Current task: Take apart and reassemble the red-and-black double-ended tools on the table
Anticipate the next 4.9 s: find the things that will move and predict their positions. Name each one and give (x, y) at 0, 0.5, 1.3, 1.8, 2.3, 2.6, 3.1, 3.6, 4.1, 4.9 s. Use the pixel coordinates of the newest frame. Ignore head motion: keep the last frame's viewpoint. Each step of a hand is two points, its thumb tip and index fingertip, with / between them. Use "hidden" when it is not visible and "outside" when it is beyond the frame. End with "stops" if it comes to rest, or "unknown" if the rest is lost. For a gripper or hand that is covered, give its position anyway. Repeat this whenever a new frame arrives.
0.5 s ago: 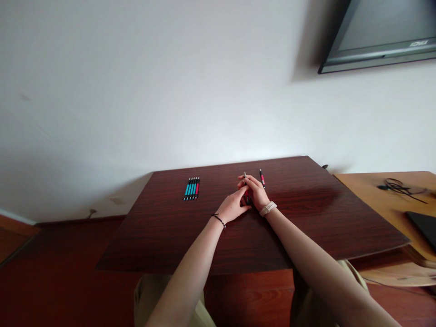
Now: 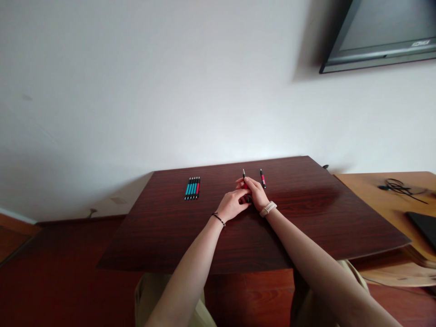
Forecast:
red-and-black pen: (263, 179) (263, 179) (264, 178) (275, 177) stops

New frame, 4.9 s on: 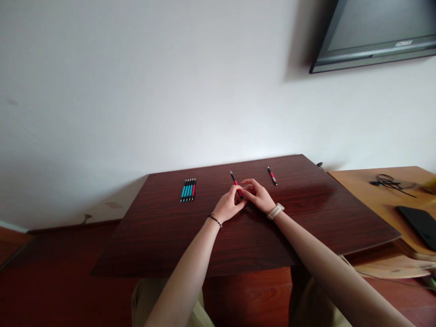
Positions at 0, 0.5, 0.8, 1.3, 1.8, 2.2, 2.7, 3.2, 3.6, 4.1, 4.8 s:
red-and-black pen: (237, 185) (240, 181) (238, 182) (236, 185) (248, 177) (260, 174) (267, 176) stops
left hand: (245, 203)/(244, 190) (242, 199)/(243, 185) (238, 194)/(240, 187) (236, 187)/(233, 184) (245, 170)/(242, 164) (255, 167)/(254, 161) (263, 164)/(265, 165) (265, 164)/(267, 167) (263, 165)/(265, 168) stops
right hand: (243, 192)/(242, 185) (243, 192)/(243, 184) (242, 195)/(242, 186) (242, 201)/(240, 191) (251, 192)/(249, 185) (265, 189)/(263, 176) (271, 185)/(278, 168) (270, 185)/(275, 172) stops

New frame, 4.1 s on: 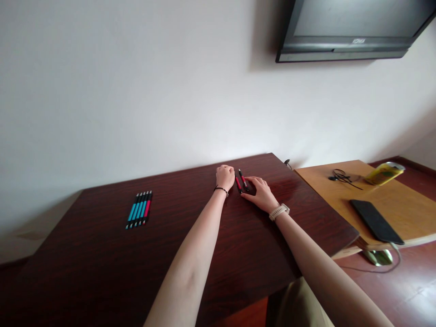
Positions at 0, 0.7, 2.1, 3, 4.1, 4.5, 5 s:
left hand: (232, 169)/(236, 173) (232, 168)/(235, 172) (232, 167)/(234, 172) (231, 167)/(234, 171) (155, 209)/(152, 207) (150, 217)/(144, 218) (153, 217)/(150, 220)
right hand: (243, 194)/(244, 179) (244, 192)/(245, 180) (248, 190)/(243, 181) (249, 186)/(249, 175) (249, 185)/(253, 174) stops

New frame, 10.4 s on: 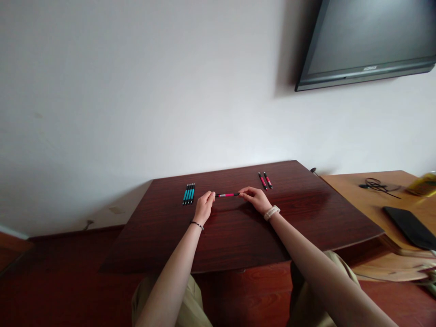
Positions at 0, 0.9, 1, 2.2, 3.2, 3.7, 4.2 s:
right hand: (241, 195)/(240, 194) (241, 195)/(241, 193) (242, 195)/(241, 192) (244, 191)/(244, 190) (248, 194)/(246, 193) stops

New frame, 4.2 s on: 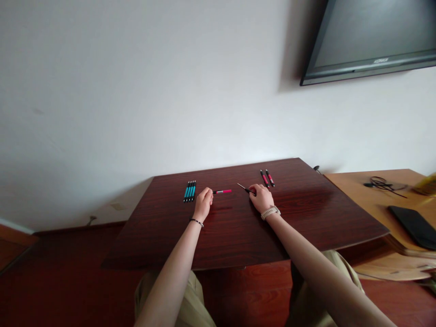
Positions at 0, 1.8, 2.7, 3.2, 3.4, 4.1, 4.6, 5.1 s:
red-and-black pen: (223, 192) (230, 197) (231, 197) (232, 195) (233, 196) (232, 198) (236, 189) (237, 188)
left hand: (212, 190)/(211, 198) (220, 193)/(217, 202) (221, 194)/(217, 203) (221, 195)/(219, 202) (221, 195)/(220, 201) (220, 193)/(216, 204) (215, 193)/(215, 197) (212, 195)/(214, 195)
right hand: (252, 193)/(250, 191) (236, 200)/(234, 200) (237, 200)/(236, 199) (239, 198)/(238, 197) (238, 199)/(238, 198) (239, 200)/(238, 199) (240, 194)/(240, 193) (241, 193)/(241, 192)

